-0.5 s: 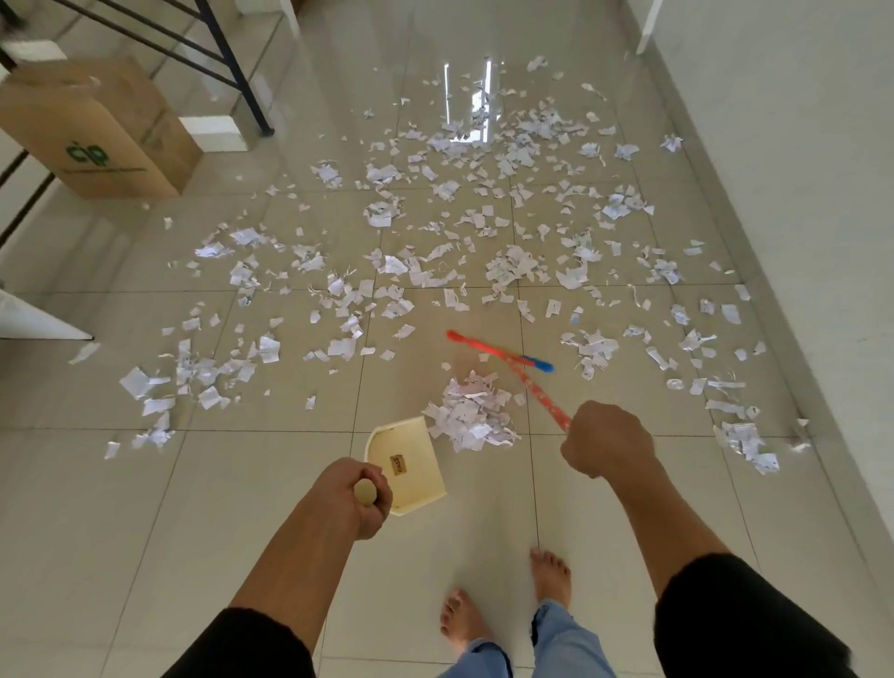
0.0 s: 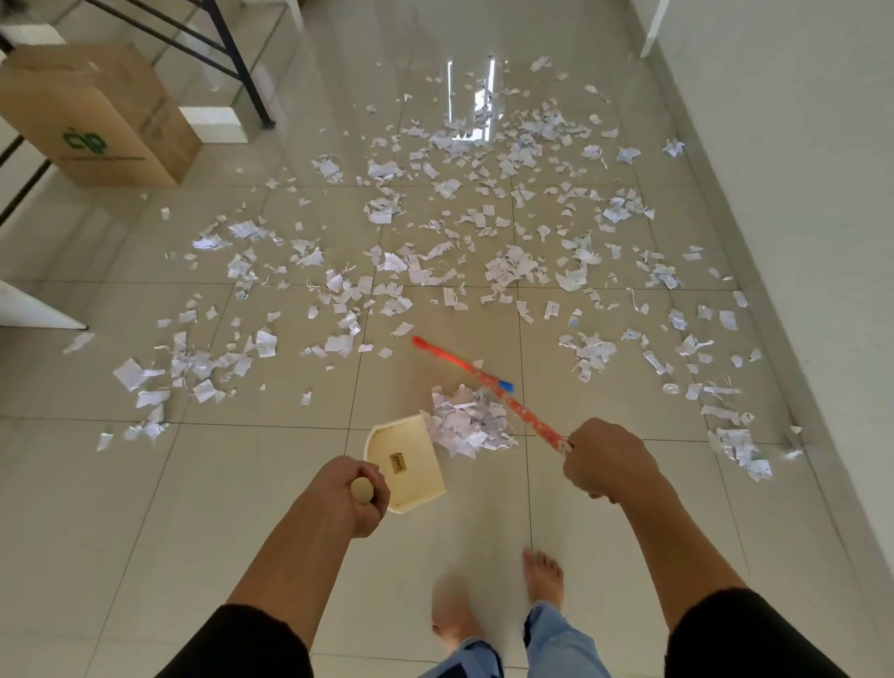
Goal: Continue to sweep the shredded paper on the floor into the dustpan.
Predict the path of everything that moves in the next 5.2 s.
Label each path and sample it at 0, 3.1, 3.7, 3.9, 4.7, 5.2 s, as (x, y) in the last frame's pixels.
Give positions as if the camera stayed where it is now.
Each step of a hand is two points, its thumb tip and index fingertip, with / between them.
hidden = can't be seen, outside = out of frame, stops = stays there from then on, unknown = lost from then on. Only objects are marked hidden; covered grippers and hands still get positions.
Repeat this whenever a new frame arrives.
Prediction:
orange broom with blue and yellow bristles: (503, 396) (465, 509) (374, 498) (355, 491) (324, 440) (348, 492)
cream long-handled dustpan: (402, 464) (373, 474) hidden hidden hidden hidden
small pile of shredded white paper: (469, 421) (424, 488) (337, 478) (308, 478) (256, 499) (256, 499)
left hand: (380, 477)/(379, 470) (356, 424)/(339, 420) unknown
right hand: (586, 466)/(581, 463) (520, 615)/(514, 618) (432, 627)/(423, 625) (431, 625)/(425, 591) (377, 557)/(372, 554) (395, 577)/(396, 569)

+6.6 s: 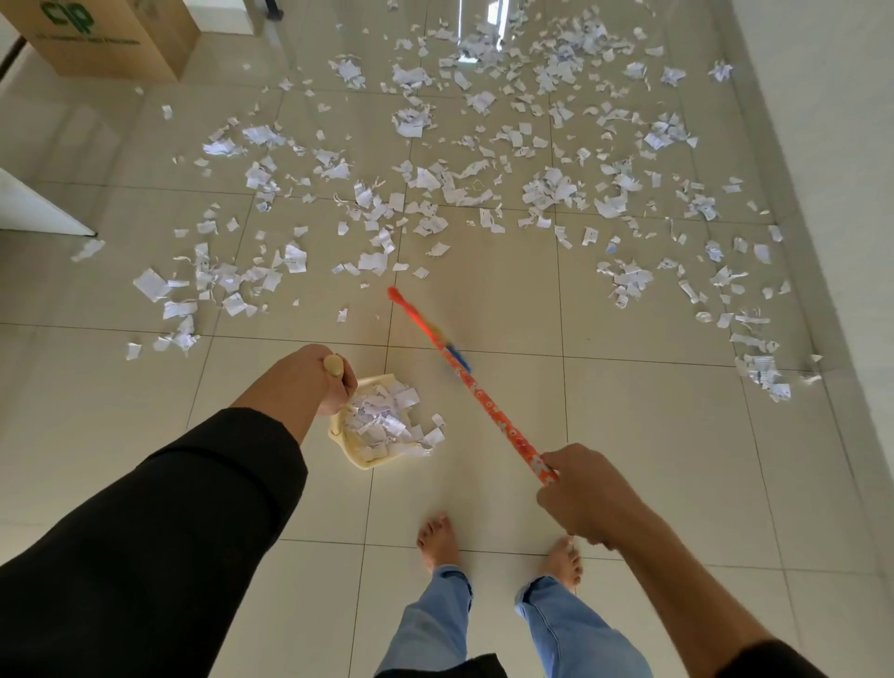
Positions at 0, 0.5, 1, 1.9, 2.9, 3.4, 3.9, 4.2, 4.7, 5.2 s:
orange broom with blue and yellow bristles: (468, 379) (439, 463) (528, 461) (548, 515) (471, 584) (415, 676) (434, 621) (414, 645) (403, 663) (442, 583)
cream long-handled dustpan: hidden hidden hidden hidden (357, 599) (359, 551) hidden hidden hidden hidden
small pile of shredded white paper: (386, 419) (398, 456) hidden hidden (369, 553) (352, 654) (353, 654) (353, 654) (346, 656) hidden
right hand: (551, 492)/(544, 488) (547, 561)/(532, 555) (629, 555)/(611, 552) (624, 632)/(615, 628) outside outside outside outside outside outside

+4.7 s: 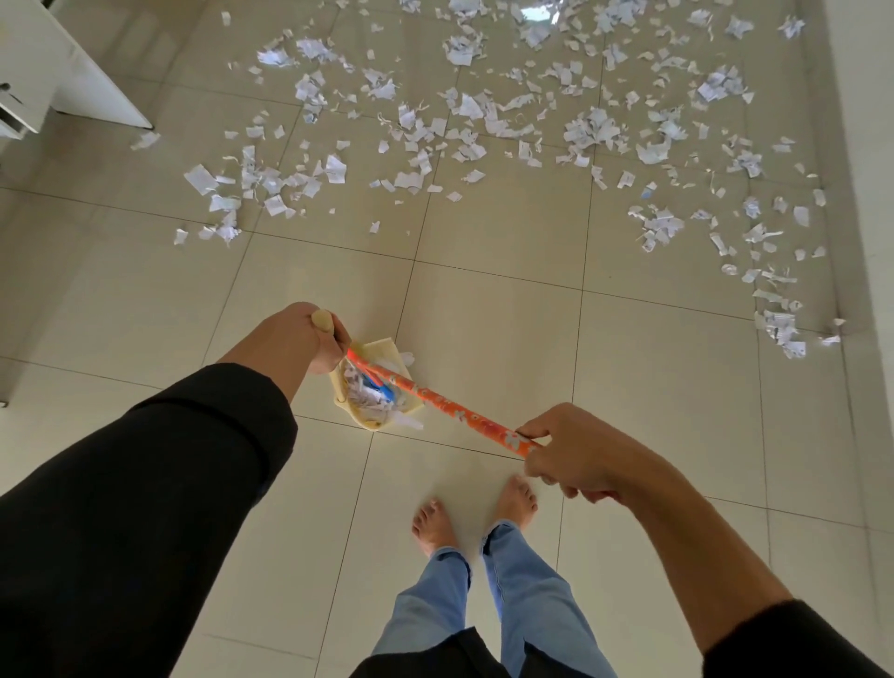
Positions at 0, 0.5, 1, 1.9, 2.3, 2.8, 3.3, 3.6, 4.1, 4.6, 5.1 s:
orange broom with blue and yellow bristles: (416, 391) (458, 325) (481, 386) (454, 442) (457, 421) (444, 416) (508, 427) (512, 405) (503, 399) (483, 395) (483, 419)
right hand: (539, 464)/(520, 461) (569, 417)/(562, 421) (606, 419)/(591, 418) (587, 484)/(560, 480) (580, 483)/(555, 481) (589, 493)/(555, 482) (604, 488)/(597, 488) (649, 462)/(647, 474) (613, 438)/(609, 445) (628, 404)/(617, 414) (620, 411)/(615, 425)

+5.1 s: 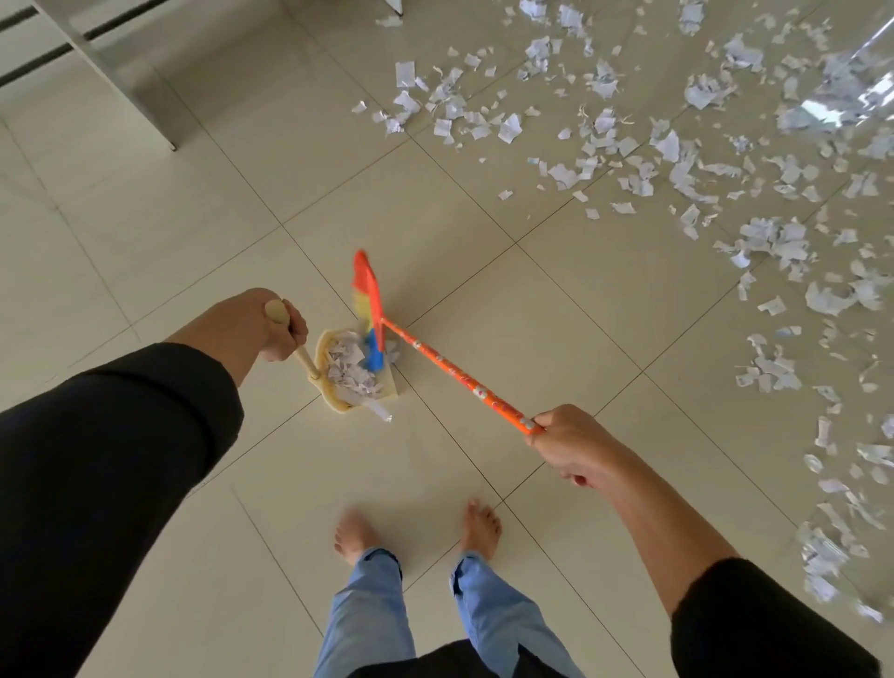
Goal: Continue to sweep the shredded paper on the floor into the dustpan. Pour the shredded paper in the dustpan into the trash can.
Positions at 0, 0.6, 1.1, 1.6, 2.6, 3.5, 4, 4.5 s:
orange broom with blue and yellow bristles: (423, 350) (445, 312) (202, 277) outside hidden hidden hidden hidden
cream long-handled dustpan: hidden hidden (147, 392) outside hidden hidden hidden hidden
small pile of shredded white paper: hidden hidden (276, 349) outside outside outside hidden outside
right hand: (538, 432)/(527, 442) (517, 422)/(507, 434) (305, 388)/(290, 395) outside outside unknown

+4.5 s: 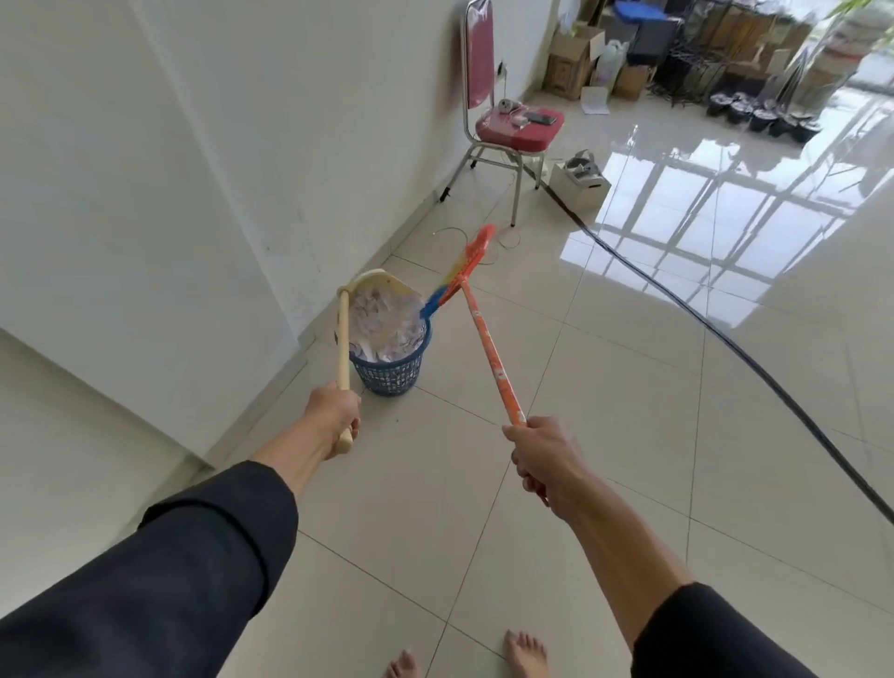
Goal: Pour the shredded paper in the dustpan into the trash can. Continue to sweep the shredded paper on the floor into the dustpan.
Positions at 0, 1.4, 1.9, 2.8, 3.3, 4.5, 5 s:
orange broom with blue and yellow bristles: (481, 326) (543, 277) (320, 454) hidden hidden hidden hidden
cream long-handled dustpan: (379, 313) (426, 239) (184, 491) hidden hidden hidden hidden
left hand: (347, 407)/(354, 401) (408, 345)/(416, 338) (178, 661)/(175, 662) unknown
right hand: (510, 430)/(506, 439) (621, 366)/(613, 373) (420, 531)/(417, 545) unknown

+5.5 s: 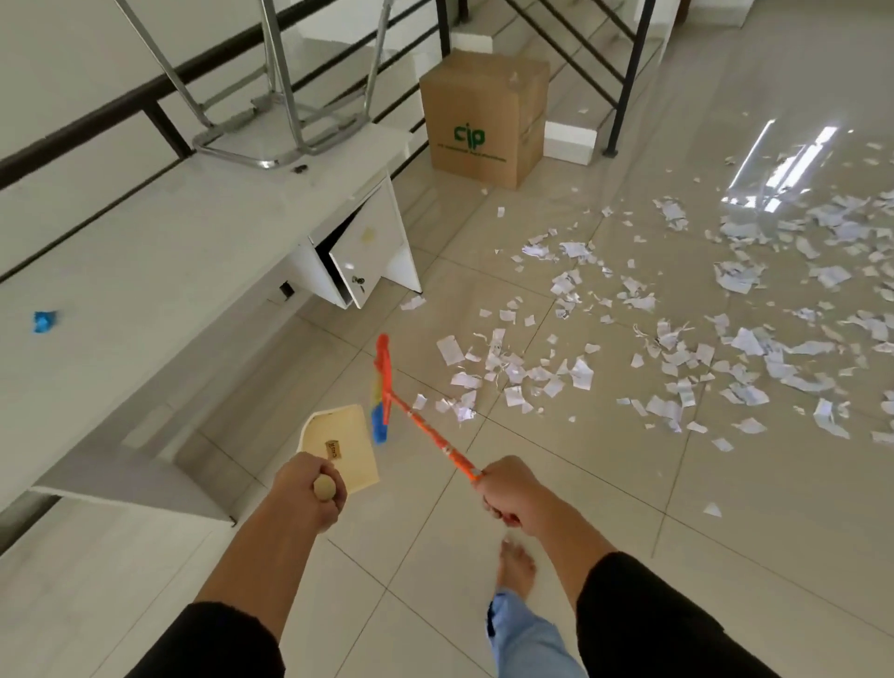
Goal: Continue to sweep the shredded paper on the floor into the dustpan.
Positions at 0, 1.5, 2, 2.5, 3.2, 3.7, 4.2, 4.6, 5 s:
orange broom with blue and yellow bristles: (415, 418) (436, 223) (417, 228) (484, 237) (617, 281) (625, 179) (617, 204) (648, 184) (735, 218)
cream long-handled dustpan: (338, 449) (369, 245) (357, 212) (419, 226) (501, 246) hidden hidden hidden (616, 191)
loose heap of white paper scraps: (500, 372) (500, 372) (500, 372) (500, 372) (658, 354) (732, 330) (732, 330) (732, 330) (751, 333)
left hand: (332, 478)/(327, 462) (363, 253)/(364, 247) (361, 228)/(379, 214) unknown
right hand: (485, 484)/(484, 496) (469, 251)/(467, 257) (452, 249)/(445, 251) (508, 268)/(507, 271) (664, 329)/(663, 330) (645, 226)/(638, 236) (635, 251)/(625, 249) (671, 241)/(660, 241) (736, 266)/(724, 268)

